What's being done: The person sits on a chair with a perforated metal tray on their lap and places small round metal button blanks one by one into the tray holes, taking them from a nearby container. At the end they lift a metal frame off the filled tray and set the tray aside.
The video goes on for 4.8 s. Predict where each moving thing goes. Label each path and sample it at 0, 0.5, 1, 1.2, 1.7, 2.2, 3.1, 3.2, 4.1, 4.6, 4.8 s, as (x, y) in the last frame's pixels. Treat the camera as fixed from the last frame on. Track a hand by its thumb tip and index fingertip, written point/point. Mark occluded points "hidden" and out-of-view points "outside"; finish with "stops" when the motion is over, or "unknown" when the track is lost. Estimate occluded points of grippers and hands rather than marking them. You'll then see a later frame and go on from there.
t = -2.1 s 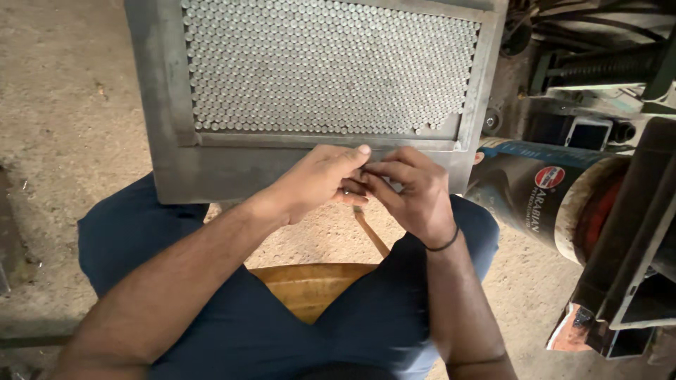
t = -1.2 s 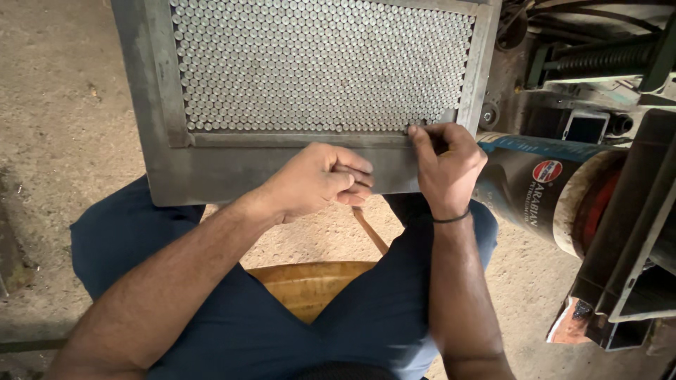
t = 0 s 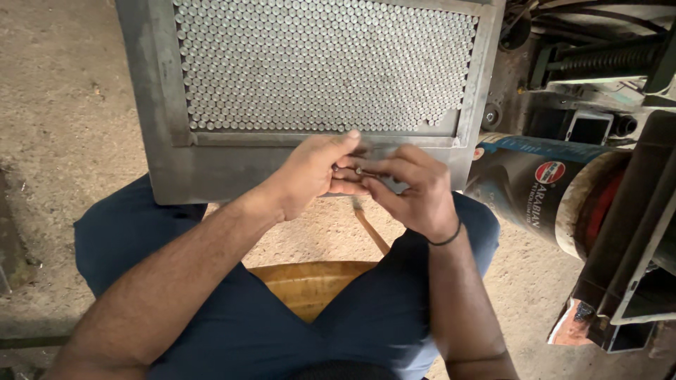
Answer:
small round metal button blank: (359, 171) (367, 163) (423, 137) (423, 134) (426, 125) hidden hidden hidden hidden hidden hidden
left hand: (351, 132)/(374, 154) (342, 128)/(378, 138) (363, 171)/(379, 164) (364, 170)/(368, 179) (359, 176)/(374, 178) (362, 150)/(379, 169) (368, 158)/(375, 170) (369, 159)/(376, 172) (365, 205)/(369, 194) (347, 233)/(346, 217) (329, 217)/(325, 201)
right hand: (373, 177)/(374, 163) (373, 172)/(375, 159) (426, 143)/(435, 133) (427, 138)/(438, 129) (431, 128)/(440, 130) (394, 162)/(399, 153) (459, 123)/(468, 120) (458, 124)/(468, 120) (548, 169)/(551, 170) outside outside

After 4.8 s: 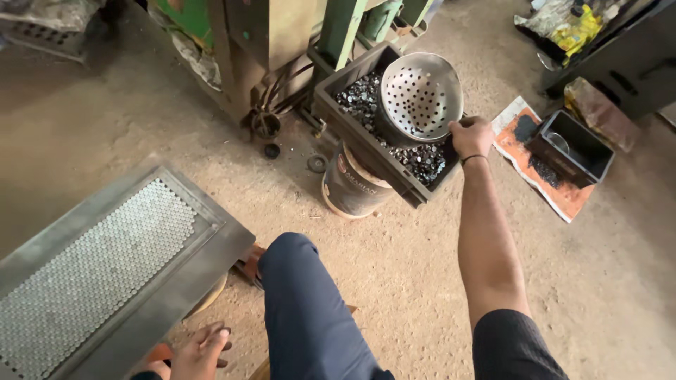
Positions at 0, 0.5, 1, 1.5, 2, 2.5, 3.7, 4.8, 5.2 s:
perforated steel bowl: (421, 96) (429, 93) (449, 71) (509, 91) (471, 130) stops
handful of metal button blanks: hidden hidden hidden hidden hidden hidden (234, 271) (189, 282) (190, 284)
left hand: (223, 332)/(222, 325) (224, 331)/(218, 322) (228, 331)/(218, 326) (230, 337)/(219, 329) (236, 340)/(224, 330) (232, 343)/(219, 335) (210, 263)/(231, 258) (197, 268)/(206, 280) (198, 271)/(205, 280)
right hand: (449, 120)/(460, 119) (469, 97)/(484, 95) (489, 91)/(495, 90) (520, 121)/(549, 104) (479, 120)/(506, 107) (383, 113)/(388, 99) (243, 244)/(237, 235) (198, 208)/(199, 202) (200, 214)/(197, 209)

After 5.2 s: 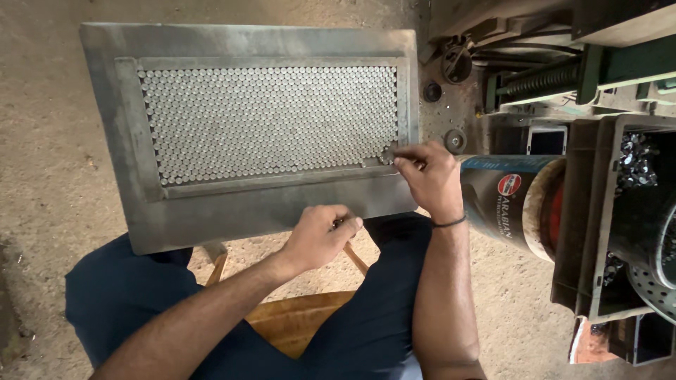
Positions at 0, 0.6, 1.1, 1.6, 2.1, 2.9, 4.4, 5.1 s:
right hand: (400, 160)/(400, 151) (396, 156)/(402, 150) (391, 157)/(400, 152) (394, 145)/(402, 144) (400, 153)/(405, 146) (398, 161)/(404, 154) (399, 148)/(404, 143) (389, 154)/(397, 150)

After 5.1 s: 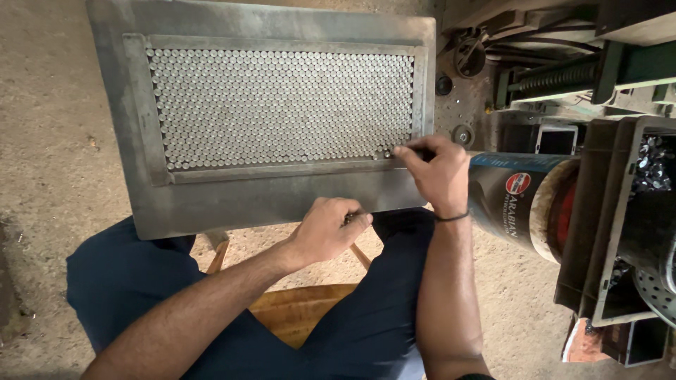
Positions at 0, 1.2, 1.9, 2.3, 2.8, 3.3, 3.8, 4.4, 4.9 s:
handful of metal button blanks: (350, 218) (350, 218) (349, 217) (350, 217) (341, 178) (330, 187) (321, 195) (333, 203) hidden
left hand: (370, 217)/(361, 221) (370, 217)/(361, 221) (370, 216)/(358, 224) (369, 217)/(361, 223) (344, 175)/(360, 167) (349, 194)/(366, 183) (342, 184)/(351, 176) (356, 198)/(363, 198) (341, 178)/(342, 168)
right hand: (402, 148)/(411, 144) (391, 153)/(399, 149) (390, 156)/(400, 154) (381, 156)/(394, 156) (384, 159)/(378, 164) (358, 179)/(343, 172) (410, 164)/(411, 156) (405, 160)/(409, 150) (404, 155)/(408, 149)

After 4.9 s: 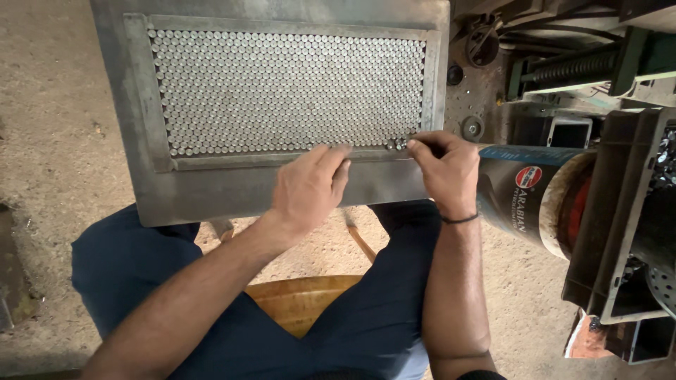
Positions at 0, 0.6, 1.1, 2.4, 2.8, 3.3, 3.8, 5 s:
left hand: (347, 166)/(347, 156) (316, 157)/(313, 150) (278, 160)/(271, 154) (313, 175)/(304, 175) (317, 181)/(306, 179) (319, 185)/(311, 184) stops
right hand: (413, 143)/(416, 138) (416, 142)/(421, 138) (417, 147)/(425, 142) (414, 140)/(424, 139) (406, 149)/(411, 142) (406, 145)/(416, 141) (402, 147)/(410, 141) (399, 146)/(410, 146)

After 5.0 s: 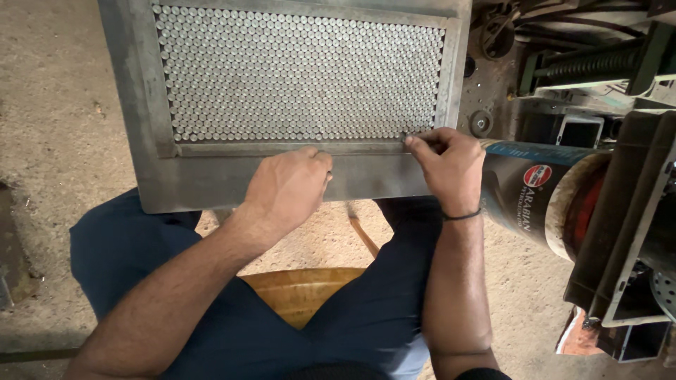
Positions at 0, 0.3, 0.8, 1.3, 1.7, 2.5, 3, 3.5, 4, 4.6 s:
left hand: (327, 177)/(319, 175) (327, 176)/(319, 175) (327, 177)/(317, 176) (329, 177)/(319, 173) (327, 178)/(317, 175) (338, 176)/(321, 172) (277, 105)/(295, 92) (298, 113)/(309, 107) (318, 125)/(323, 126) (356, 158)/(351, 170)
right hand: (411, 138)/(422, 139) (411, 135)/(423, 137) (420, 138)/(426, 134) (431, 144)/(430, 137) (426, 146)/(428, 136) (424, 130)/(443, 138) (338, 175)/(342, 168) (408, 147)/(413, 140) (428, 132)/(439, 132) (364, 172)/(364, 161)

